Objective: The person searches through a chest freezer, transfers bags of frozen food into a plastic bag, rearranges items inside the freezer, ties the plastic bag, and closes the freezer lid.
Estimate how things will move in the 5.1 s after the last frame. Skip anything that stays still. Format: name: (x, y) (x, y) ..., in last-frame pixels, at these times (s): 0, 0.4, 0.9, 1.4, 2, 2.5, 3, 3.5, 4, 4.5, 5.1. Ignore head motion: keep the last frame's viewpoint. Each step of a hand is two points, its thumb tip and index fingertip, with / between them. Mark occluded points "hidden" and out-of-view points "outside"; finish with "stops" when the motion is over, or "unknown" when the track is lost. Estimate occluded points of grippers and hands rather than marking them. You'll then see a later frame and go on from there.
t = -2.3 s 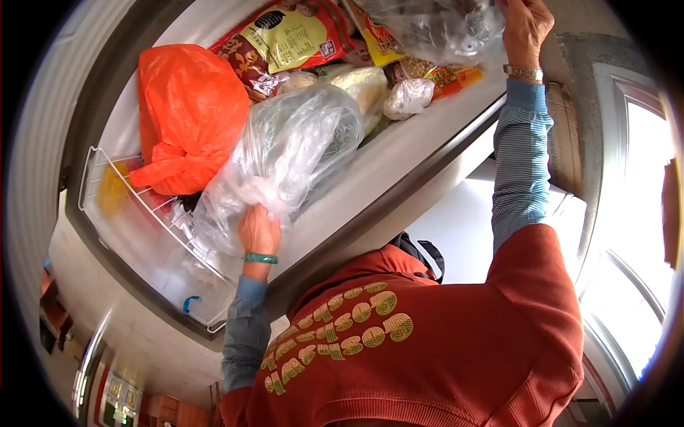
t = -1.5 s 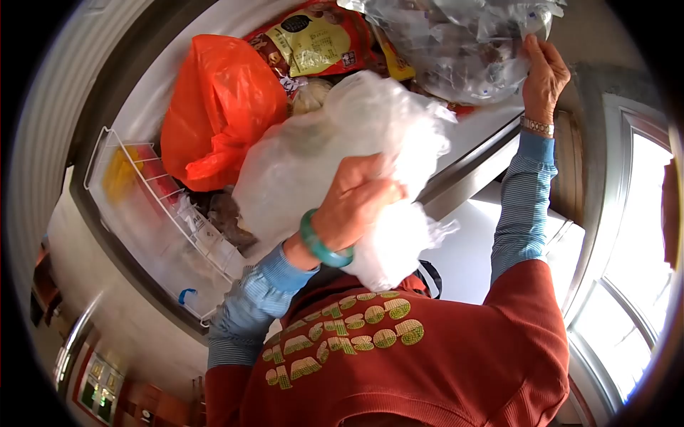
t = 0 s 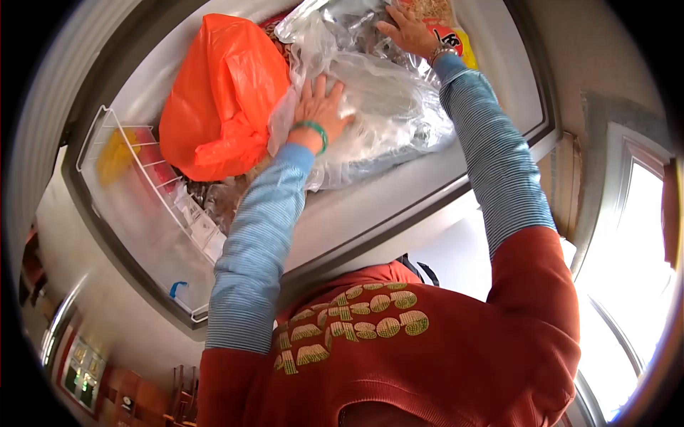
clear plastic bag of greens: (369, 123) (354, 130) (313, 166) (313, 166) (313, 166) (313, 166) (313, 166) (313, 166) (360, 137) (318, 186) (336, 179)
large knotted orange bag: (224, 98) (224, 98) (224, 98) (215, 95) (301, 58) (259, 72) (221, 163) (218, 157) (224, 166) (219, 199) (219, 199)
left hand: (349, 116)/(341, 81) (316, 164)/(310, 129) (232, 174)/(216, 177) (199, 160)/(200, 160) (280, 112)/(239, 102) (243, 120)/(232, 113) (251, 206)/(257, 202) (262, 174)/(219, 146) (253, 195)/(217, 165) (155, 363)/(149, 359) (215, 334)/(214, 330)
right hand: (378, 27)/(388, 4) (362, 150)/(354, 102) (248, 103)/(259, 59) (246, 46)/(245, 34) (319, 37)/outside (282, 47)/(292, 16) (205, 138)/(190, 122) (216, 130)/(196, 107) (330, 149)/(326, 127) (296, 213)/(296, 200) (253, 358)/(251, 352)

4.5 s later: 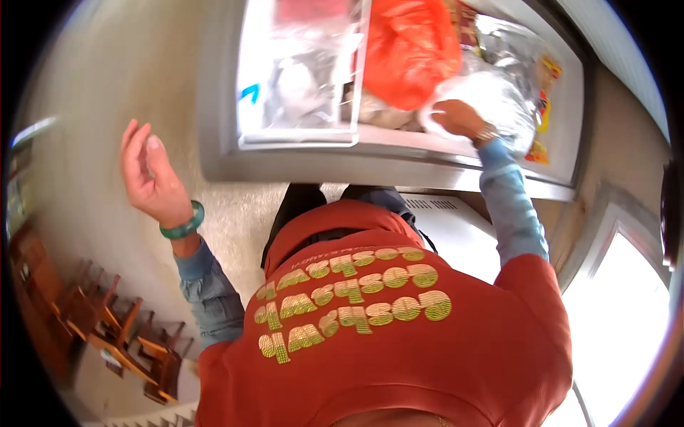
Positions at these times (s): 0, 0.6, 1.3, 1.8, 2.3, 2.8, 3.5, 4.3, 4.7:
smaller orange carrier bag: hidden (250, 131) (250, 131) (248, 127) (225, 144) (110, 209) (281, 326) (511, 122) (505, 107)
small clear bag of pale yellow food: hidden hidden hidden hidden (204, 150) (92, 231) outside (544, 128) (569, 136)
left hand: (151, 139)/(146, 126) (209, 204)/(208, 199) (207, 191)/(206, 188) (244, 137)/(244, 133) (193, 147)/(193, 155) (53, 243)/(60, 240) unknown
right hand: (433, 118)/(434, 112) (291, 237)/(284, 232) (240, 148)/(242, 132) (242, 137)/(243, 136) (228, 150)/(229, 153) (113, 248)/(118, 244) unknown

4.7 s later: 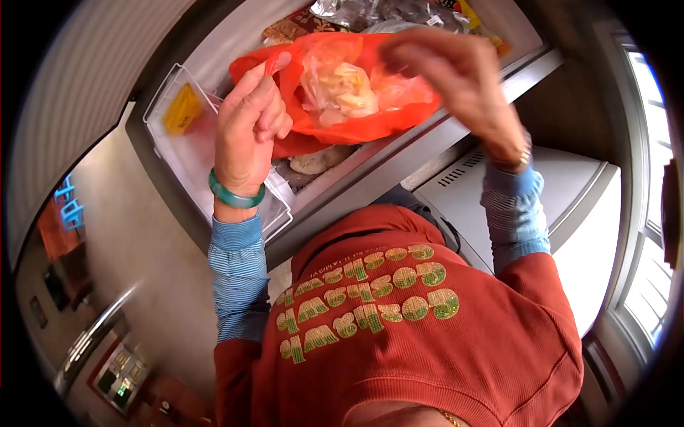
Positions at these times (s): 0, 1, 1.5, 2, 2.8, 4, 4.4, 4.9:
smaller orange carrier bag: (353, 88) (363, 89) (370, 83) (371, 84) (354, 72) (363, 79) (375, 72) (382, 64)
small clear bag of pale yellow food: (340, 89) (441, 59) (347, 89) (356, 71) (356, 71) (356, 71) (356, 71) (351, 80)
left hand: (264, 77)/(288, 61) (278, 83)/(298, 63) (296, 72)/(309, 51) (286, 61)/(302, 44) (292, 44)/(308, 29) (279, 49)/(289, 55) (297, 44)/(304, 50) (283, 88)/(303, 98)
right hand: (402, 59)/(389, 48) (462, 65)/(469, 46) (351, 84)/(357, 70) (414, 87)/(403, 70) (341, 50)/(340, 36) (367, 56)/(367, 45) (449, 58)/(454, 37) outside

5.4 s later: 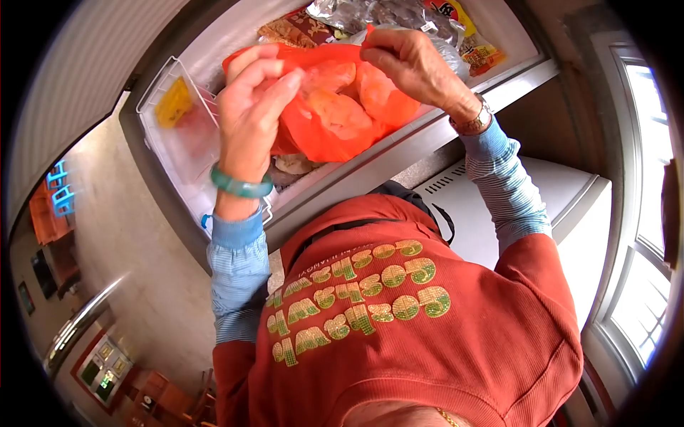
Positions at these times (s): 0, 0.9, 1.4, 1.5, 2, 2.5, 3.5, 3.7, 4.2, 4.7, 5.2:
smaller orange carrier bag: (342, 105) (348, 103) (346, 101) (350, 102) (337, 117) (325, 123) (338, 104) (340, 106) (343, 109) (349, 105) (360, 100)
left hand: (291, 75)/(292, 71) (369, 82)/(367, 93) (356, 73)/(369, 85) (355, 76)/(365, 83) (370, 111)/(372, 106) (368, 98)/(366, 83) (343, 126)/(336, 130) (342, 118)/(337, 115) (343, 107)/(344, 103) (349, 97)/(351, 94) (327, 69)/(328, 82)
right hand: (372, 54)/(367, 54) (385, 82)/(371, 73) (383, 91)/(377, 85) (374, 117)/(365, 107) (377, 112)/(370, 94) (373, 91)/(374, 80) (375, 58)/(374, 54) (378, 72)/(378, 72) (374, 80)/(372, 77) (376, 80)/(370, 74) (369, 30)/(361, 26)

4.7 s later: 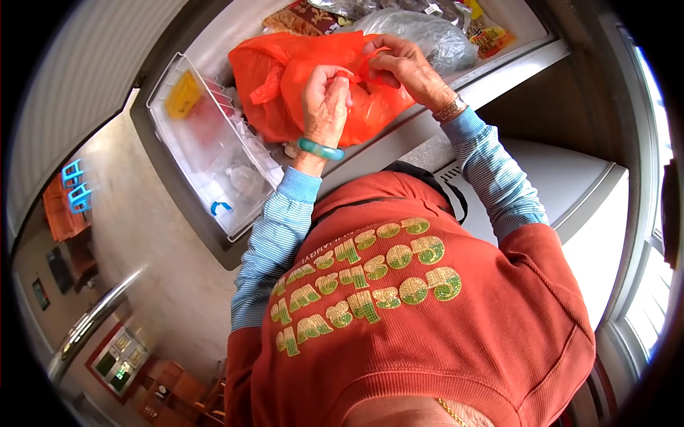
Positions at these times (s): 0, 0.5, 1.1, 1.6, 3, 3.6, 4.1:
silver and clear pouch of dark food: (401, 6) (401, 6) (401, 6) (401, 6) outside outside outside
smaller orange carrier bag: (347, 85) (353, 78) (355, 49) (354, 58) outside outside (264, 11)
left hand: (346, 77)/(348, 74) (316, 49)/(318, 61) (354, 40)/(349, 62) (363, 81)/(352, 89) (296, 1)/(305, 1) outside/(172, 1) (160, 21)/(176, 28)
right hand: (373, 59)/(367, 54) (357, 9)/(350, 6) outside (380, 1)/(376, 5) outside outside outside

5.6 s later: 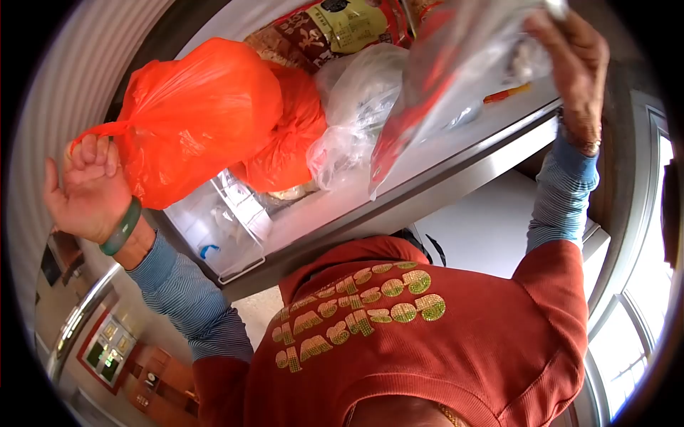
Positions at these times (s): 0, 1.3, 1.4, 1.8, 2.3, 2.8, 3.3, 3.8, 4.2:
silver and clear pouch of dark food: (460, 75) (312, 152) stops
smaller orange carrier bag: (198, 117) (166, 111) (168, 107) (165, 103) (193, 10) outside outside (199, 78) (188, 83)
red and yellow food packet: (358, 23) (358, 23) outside (373, 0) (389, 22) (401, 42) (398, 39) (388, 37) (381, 38)
maroon and tan food packet: (289, 43) (289, 43) (267, 40) (279, 37) (317, 44) (323, 61) (332, 62) (317, 58) (316, 60)
left hand: (50, 162)/(75, 157) (64, 183)/(84, 192) (67, 174)/(87, 187) (61, 153)/(81, 168) unknown
right hand: (521, 3)/(501, 6) (266, 28)/(285, 16) (273, 23)/(282, 14) (288, 25)/(308, 11) (316, 59)/(332, 48) (337, 76)/(347, 72) (342, 79)/(348, 74) (334, 79)/(344, 72) (337, 78)/(343, 71)

